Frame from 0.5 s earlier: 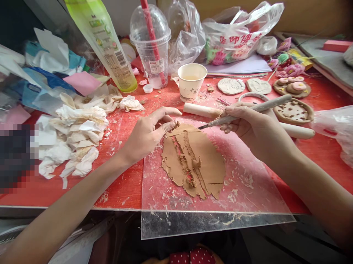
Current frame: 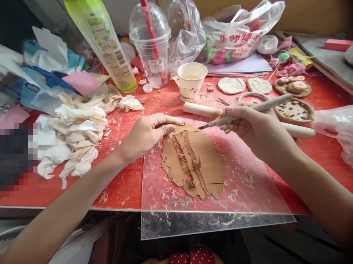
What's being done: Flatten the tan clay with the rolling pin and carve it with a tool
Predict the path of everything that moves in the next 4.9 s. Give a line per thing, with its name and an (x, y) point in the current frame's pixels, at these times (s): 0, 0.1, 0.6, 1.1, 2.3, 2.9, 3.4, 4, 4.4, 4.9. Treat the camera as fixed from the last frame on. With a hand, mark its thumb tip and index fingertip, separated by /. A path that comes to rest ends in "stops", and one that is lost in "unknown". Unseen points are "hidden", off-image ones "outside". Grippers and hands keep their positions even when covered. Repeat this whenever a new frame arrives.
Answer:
grey carving tool: (247, 111) (247, 112) (246, 112) (246, 113) (250, 110) (251, 109) (243, 114) (230, 119) (231, 126) (232, 125)
left hand: (176, 127)/(181, 125) (174, 126)/(177, 128) (175, 124)/(179, 123) (202, 169)/(207, 155) (184, 136)/(186, 120) (183, 129)/(183, 129) (173, 120)/(176, 127) (174, 126)/(179, 127) stops
right hand: (227, 108)/(231, 115) (227, 108)/(230, 115) (226, 108)/(227, 115) (227, 108)/(229, 115) (231, 105)/(231, 111) (232, 105)/(233, 111) (222, 112)/(221, 117) (211, 119)/(208, 126) (206, 127)/(205, 132) (208, 125)/(213, 134)

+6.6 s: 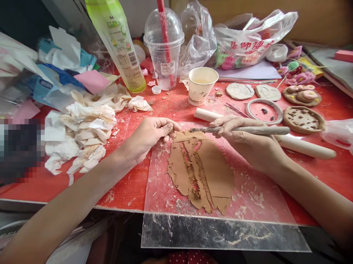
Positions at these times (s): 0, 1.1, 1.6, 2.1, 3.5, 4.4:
grey carving tool: (240, 131) (241, 125) (249, 123) (244, 126) (247, 131) (240, 125)
small lump of tan clay scraps: (167, 131) (163, 118) (165, 126) (169, 125) hidden (170, 125)
left hand: (177, 128)/(180, 133) (172, 129)/(177, 113) (170, 119)/(175, 127) (175, 118)/(180, 126) (192, 128)/(196, 140) (173, 115)/(178, 126)
right hand: (226, 134)/(224, 134) (222, 123)/(219, 127) (230, 120)/(231, 126) (224, 125)/(227, 136) (230, 134)/(230, 134) (223, 125)/(221, 132)

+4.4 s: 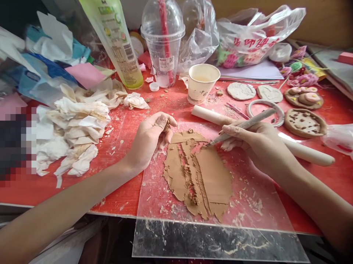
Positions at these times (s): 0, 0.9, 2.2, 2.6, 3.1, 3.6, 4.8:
grey carving tool: (242, 128) (245, 135) (236, 138) (256, 140) (252, 121) (240, 131) (231, 143)
small lump of tan clay scraps: (167, 125) (179, 134) (184, 138) (176, 132) (167, 125) (170, 131) hidden
left hand: (171, 114)/(175, 127) (183, 117)/(199, 130) (190, 125)/(204, 144) (188, 136)/(186, 150) (171, 118)/(172, 129) (176, 121)/(178, 132) (192, 136)/(199, 146)
right hand: (223, 127)/(221, 134) (226, 138)/(221, 135) (223, 147)/(218, 143) (238, 143)/(239, 145) (232, 124)/(231, 129) (220, 132)/(219, 140) (212, 150)/(209, 147)

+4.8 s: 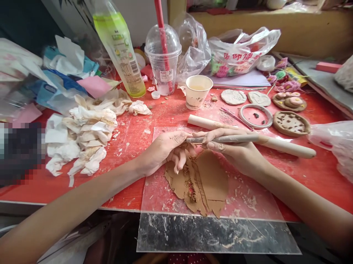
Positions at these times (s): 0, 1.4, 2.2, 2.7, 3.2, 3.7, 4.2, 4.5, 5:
grey carving tool: (223, 139) (252, 119) (234, 127) (229, 130) (220, 137) (235, 130) stops
small lump of tan clay scraps: hidden (180, 131) (175, 128) (177, 129) (178, 129) (183, 130) (198, 156) (196, 162) (193, 165)
left hand: (190, 135)/(197, 144) (189, 136)/(192, 131) (183, 131)/(186, 128) (184, 132)/(187, 129) (185, 132)/(188, 130) (183, 128)/(190, 127) (198, 163)/(207, 159) (198, 168)/(208, 167) (180, 159)/(202, 165)
right hand: (208, 146)/(205, 144) (237, 115)/(234, 124) (221, 123)/(221, 134) (216, 130)/(214, 139) (205, 140)/(204, 148) (221, 129)/(220, 135) (225, 122)/(226, 130) (223, 123)/(224, 130) (223, 124)/(223, 132)

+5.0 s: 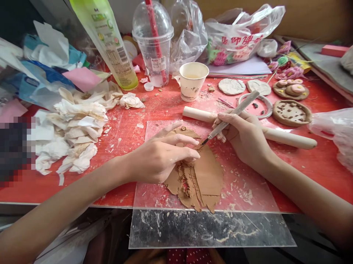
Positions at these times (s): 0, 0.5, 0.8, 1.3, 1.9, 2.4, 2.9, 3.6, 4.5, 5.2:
grey carving tool: (229, 118) (231, 118) (234, 116) (227, 113) (226, 115) (256, 166) (246, 154) stops
left hand: (174, 154)/(196, 159) (170, 161)/(195, 160) (170, 142)/(183, 125) (170, 142)/(190, 132) (181, 144)/(202, 122) (162, 152)/(172, 135) (165, 151)/(183, 134) (176, 138)/(189, 126) (160, 137)/(171, 122) (174, 151)/(193, 130)
right hand: (218, 115)/(219, 124) (218, 113)/(219, 124) (215, 119)/(209, 119) (211, 114)/(203, 115) (208, 114)/(199, 118) (257, 173)/(244, 147) (246, 224)/(259, 191) (239, 250)/(256, 190) (231, 224)/(246, 171) (229, 222)/(244, 171)

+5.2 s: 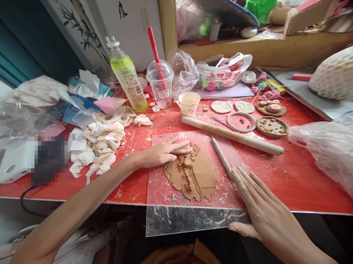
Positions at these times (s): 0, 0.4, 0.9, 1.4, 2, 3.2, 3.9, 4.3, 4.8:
left hand: (176, 158)/(191, 142) (178, 151)/(190, 136) (181, 145)/(195, 139) (172, 148)/(186, 137) (167, 158)/(184, 150) (169, 156)/(184, 146) (171, 169)/(186, 153) (167, 174)/(177, 156) (171, 168)/(182, 153)

